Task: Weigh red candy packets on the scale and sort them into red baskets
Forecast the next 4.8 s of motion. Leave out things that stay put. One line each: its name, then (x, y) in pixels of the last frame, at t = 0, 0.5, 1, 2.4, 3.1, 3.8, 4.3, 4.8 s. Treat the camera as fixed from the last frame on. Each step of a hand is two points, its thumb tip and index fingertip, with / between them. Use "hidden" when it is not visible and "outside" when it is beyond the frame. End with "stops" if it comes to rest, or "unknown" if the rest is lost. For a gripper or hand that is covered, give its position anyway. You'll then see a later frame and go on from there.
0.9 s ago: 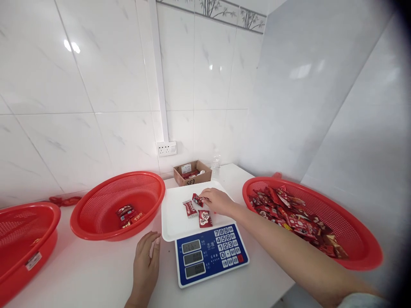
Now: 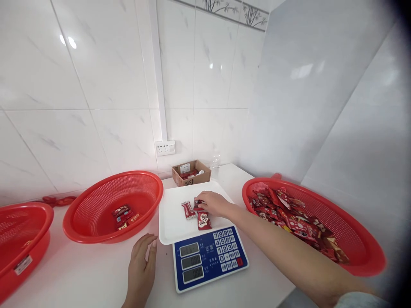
narrow red candy packet with white ends: (188, 210) (188, 210) (188, 210) (187, 212) (201, 204) stops
square red candy packet with white print: (204, 221) (204, 221) (202, 222) (198, 223) (198, 223) (198, 223) (197, 221) (196, 214)
small dark red candy packet: (199, 204) (200, 203) (209, 202) stops
right hand: (200, 204)/(195, 203) (204, 200)/(200, 196) (204, 211)/(199, 206) (196, 210)/(185, 209) (205, 204)/(197, 205) (213, 216)/(204, 207) (198, 222)/(196, 211) (193, 209)/(196, 204)

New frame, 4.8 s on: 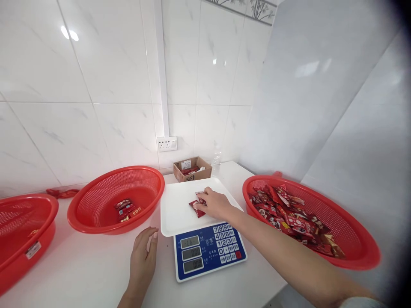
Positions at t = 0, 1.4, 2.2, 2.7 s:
right hand: (194, 204)/(197, 199) (216, 203)/(209, 196) (223, 208)/(212, 211) (214, 204)/(201, 197)

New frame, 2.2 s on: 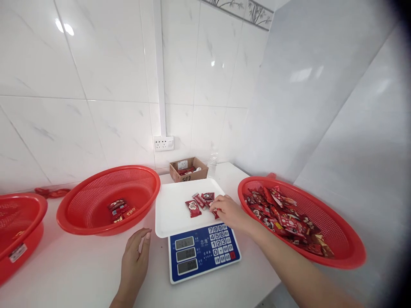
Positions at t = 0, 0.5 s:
right hand: (218, 209)/(207, 211) (209, 205)/(197, 197)

